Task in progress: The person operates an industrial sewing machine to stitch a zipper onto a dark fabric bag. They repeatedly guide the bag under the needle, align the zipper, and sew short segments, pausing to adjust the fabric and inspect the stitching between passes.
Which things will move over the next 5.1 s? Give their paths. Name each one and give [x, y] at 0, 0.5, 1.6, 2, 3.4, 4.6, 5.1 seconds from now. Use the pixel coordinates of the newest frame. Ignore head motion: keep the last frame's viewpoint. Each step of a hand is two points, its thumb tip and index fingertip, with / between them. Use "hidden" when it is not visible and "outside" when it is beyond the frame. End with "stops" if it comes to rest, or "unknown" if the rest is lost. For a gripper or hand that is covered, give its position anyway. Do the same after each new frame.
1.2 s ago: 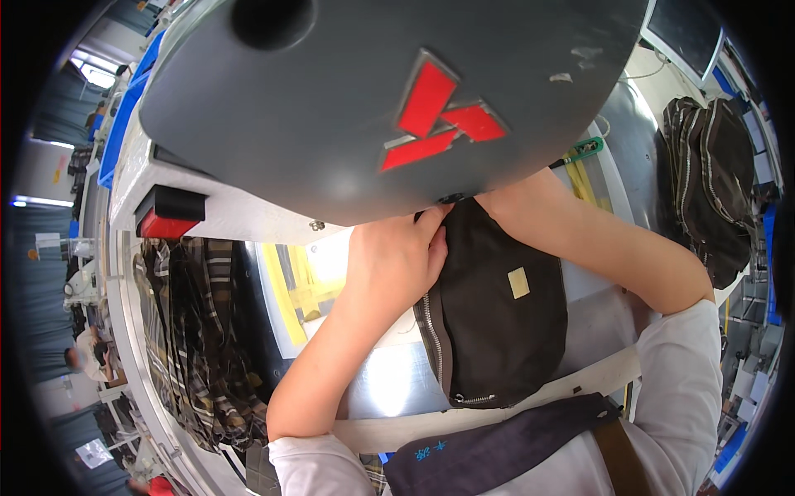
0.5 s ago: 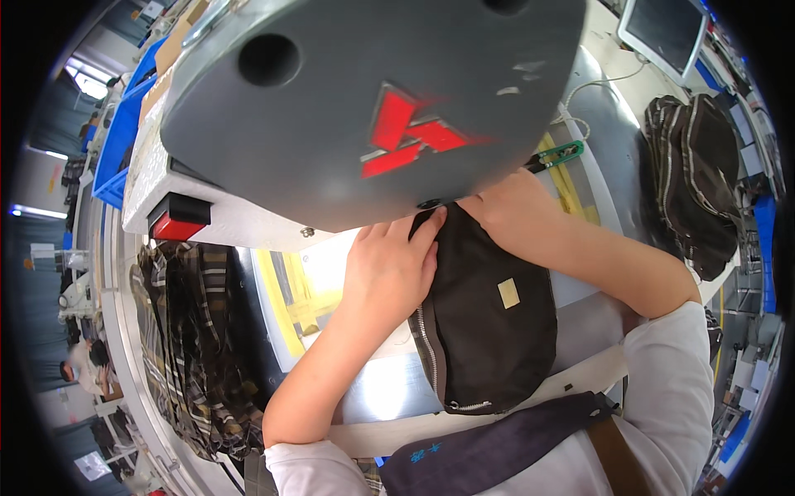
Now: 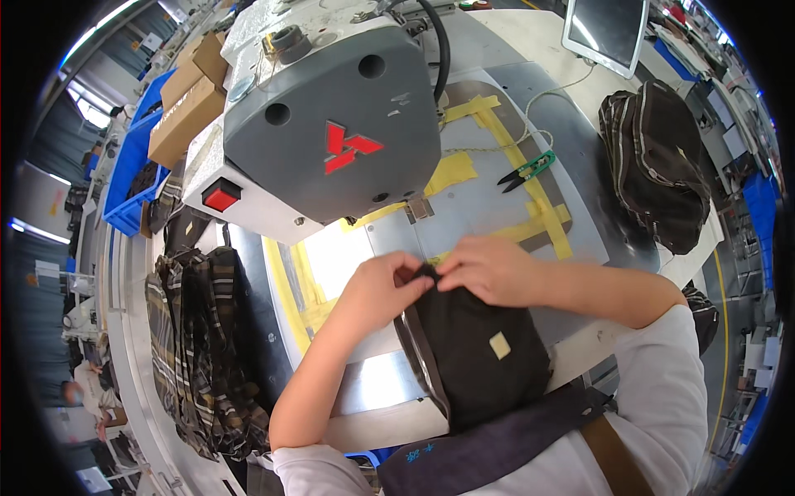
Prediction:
dark fabric zipper bag with yellow label: [478, 347] [471, 360] [472, 349] [471, 347] [457, 344] stops
green thread snips: [528, 171] [519, 176] [480, 198] stops
left hand: [426, 284]/[415, 276] [430, 311]/[420, 303] [428, 299]/[421, 291] [421, 291]/[417, 262] [425, 285]/[422, 281] stops
right hand: [461, 285]/[448, 285] [524, 194]/[516, 178] [454, 245]/[459, 235] [437, 282]/[445, 274] [438, 276]/[440, 271] [437, 284]/[440, 280] [436, 283]/[440, 281]

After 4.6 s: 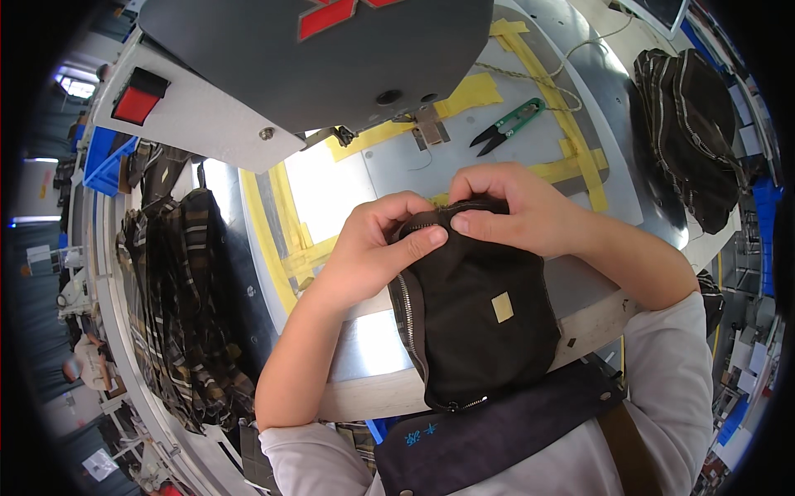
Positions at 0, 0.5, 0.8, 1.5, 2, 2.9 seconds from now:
dark fabric zipper bag with yellow label: [475, 304] [474, 304] [471, 302] [441, 308] [441, 311] [438, 315]
left hand: [442, 231]/[436, 230] [440, 224]/[437, 226] [442, 220]/[438, 222] [426, 233]/[420, 216] [424, 241]/[422, 226] [422, 244]/[417, 231]
right hand: [454, 225]/[456, 220] [454, 223]/[456, 222] [451, 214]/[458, 211] [441, 204]/[445, 214] [446, 208]/[452, 222] [445, 223]/[449, 225]

